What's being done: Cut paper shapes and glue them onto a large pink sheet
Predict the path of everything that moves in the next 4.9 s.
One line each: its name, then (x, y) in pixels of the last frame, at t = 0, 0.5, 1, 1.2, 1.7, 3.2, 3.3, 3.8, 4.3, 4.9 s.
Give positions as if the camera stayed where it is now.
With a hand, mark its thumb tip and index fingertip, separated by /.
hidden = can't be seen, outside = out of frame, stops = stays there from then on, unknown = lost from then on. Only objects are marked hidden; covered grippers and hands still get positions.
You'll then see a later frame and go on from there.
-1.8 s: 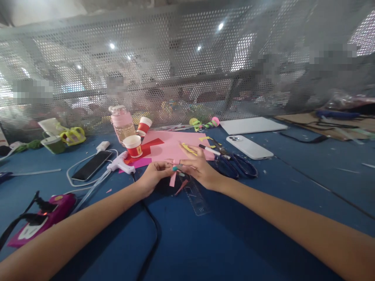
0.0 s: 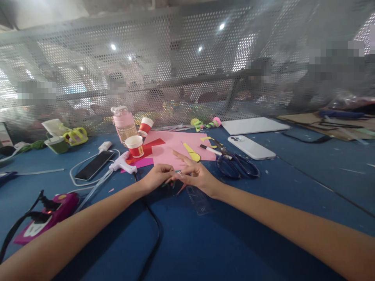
small pink paper strip: (175, 174) (176, 169) (178, 165) (180, 169) (177, 165) (178, 173) (177, 170) (177, 172) (177, 175) (178, 179)
left hand: (181, 175)/(172, 180) (180, 179)/(181, 168) (177, 169)/(176, 178) (178, 168)/(179, 176) (179, 170)/(178, 182) (179, 186)/(179, 186) (176, 180)/(173, 175) (179, 175)/(177, 160) (179, 176)/(179, 160) (182, 182)/(181, 150)
right hand: (176, 176)/(171, 179) (182, 165)/(181, 170) (186, 155)/(175, 155) (187, 157)/(175, 158) (185, 155)/(169, 152) (177, 167)/(174, 170) (180, 162)/(175, 166) (179, 172)/(177, 173) (179, 169)/(175, 170) (181, 170)/(179, 178)

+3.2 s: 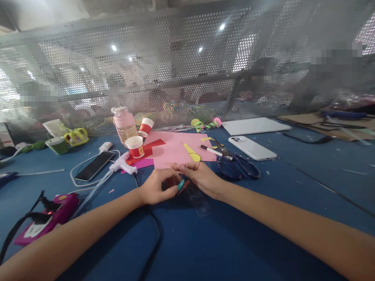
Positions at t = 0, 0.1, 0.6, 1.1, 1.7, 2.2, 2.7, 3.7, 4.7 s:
left hand: (179, 187)/(179, 187) (177, 181)/(174, 176) (179, 176)/(177, 161) (179, 177)/(179, 161) (183, 183)/(181, 151) (182, 183)/(180, 156) (177, 180)/(179, 158) (183, 183)/(177, 163) (179, 176)/(177, 162)
right hand: (178, 167)/(175, 171) (180, 163)/(175, 166) (179, 173)/(177, 173) (180, 170)/(175, 171) (181, 171)/(180, 179) (182, 172)/(179, 178) (178, 171)/(177, 177) (181, 168)/(180, 181) (180, 157)/(178, 173)

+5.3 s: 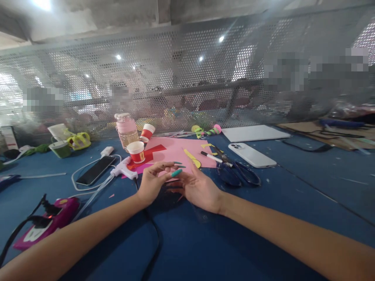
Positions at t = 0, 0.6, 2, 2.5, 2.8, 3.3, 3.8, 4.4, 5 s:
left hand: (177, 172)/(175, 167) (172, 173)/(171, 169) (176, 170)/(176, 172) (178, 168)/(176, 174) (179, 172)/(174, 176) (178, 167)/(175, 175) (173, 170)/(173, 178) (179, 170)/(176, 178) (179, 167)/(183, 174)
right hand: (188, 158)/(171, 173) (178, 203)/(171, 190) (183, 185)/(173, 174) (182, 184)/(173, 177) (181, 184)/(174, 181) (181, 187)/(175, 182) (179, 188)/(172, 184) (178, 198)/(167, 183) (177, 198)/(166, 174)

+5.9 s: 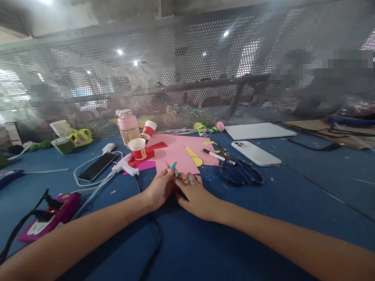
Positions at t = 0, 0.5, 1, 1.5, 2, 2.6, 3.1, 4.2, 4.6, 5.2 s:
yellow paper sheet: (192, 152) (192, 152) (192, 152) (192, 152) (192, 152) (192, 152) (192, 152) (192, 152) (192, 152) (179, 161)
pink paper sheet: (173, 155) (173, 155) (173, 155) (173, 155) (173, 155) (173, 155) (173, 155) (174, 147) (169, 144) (164, 150)
left hand: (182, 167)/(180, 175) (180, 168)/(182, 170) (181, 165)/(185, 166) (170, 160)/(179, 162) (185, 173)/(182, 160) (174, 162)/(174, 160) (162, 159)/(159, 156) (157, 169)/(171, 153) (162, 166)/(163, 151) (172, 174)/(171, 161)
right hand: (177, 193)/(166, 174) (177, 192)/(169, 172) (178, 191)/(171, 171) (178, 188)/(172, 172) (179, 188)/(171, 171) (180, 187)/(171, 169) (189, 171)/(183, 157) (205, 161)/(198, 151) (201, 161)/(198, 155) (190, 167)/(185, 168)

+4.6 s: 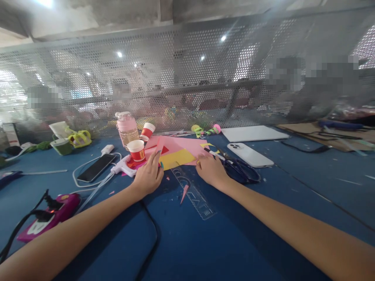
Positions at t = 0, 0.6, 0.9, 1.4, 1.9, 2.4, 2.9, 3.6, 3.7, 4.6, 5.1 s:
yellow paper sheet: (177, 159) (176, 162) (182, 163) (187, 156) (200, 156) (186, 173) (181, 172) (182, 179) (182, 180) (183, 179) (183, 184)
pink paper sheet: (166, 146) (162, 152) stops
left hand: (161, 167)/(162, 152) (170, 175)/(169, 162) (172, 178)/(174, 166) (171, 176)/(170, 161) (167, 166)/(162, 148) (182, 184)/(173, 149) (179, 183)/(175, 152) (180, 187)/(178, 158) (179, 188)/(180, 159) (180, 185)/(181, 159) (181, 187)/(183, 164)
right hand: (198, 162)/(195, 157) (187, 168)/(183, 169) (194, 159)/(194, 157) (195, 150)/(197, 153) (216, 133)/(212, 141) (192, 155)/(194, 146) (182, 170)/(183, 158) (181, 172)/(180, 162) (181, 173)/(179, 162) (182, 174)/(181, 162) (180, 176)/(182, 164)

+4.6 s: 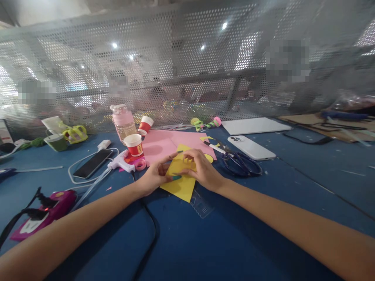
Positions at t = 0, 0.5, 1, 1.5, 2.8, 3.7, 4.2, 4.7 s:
yellow paper sheet: (180, 174) (180, 180) (180, 179) (180, 182) (181, 172) (180, 166) (177, 162) (162, 154)
left hand: (178, 180)/(179, 153) (180, 182)/(181, 159) (178, 181)/(180, 157) (179, 183)/(183, 160) (178, 173)/(178, 151) (177, 169)/(178, 154) (173, 166)/(173, 152) (161, 164)/(158, 146)
right hand: (180, 168)/(179, 156) (178, 170)/(180, 158) (179, 170)/(181, 158) (177, 171)/(179, 162) (183, 160)/(185, 167) (193, 153)/(199, 163) (204, 141)/(209, 155) (198, 152)/(200, 158)

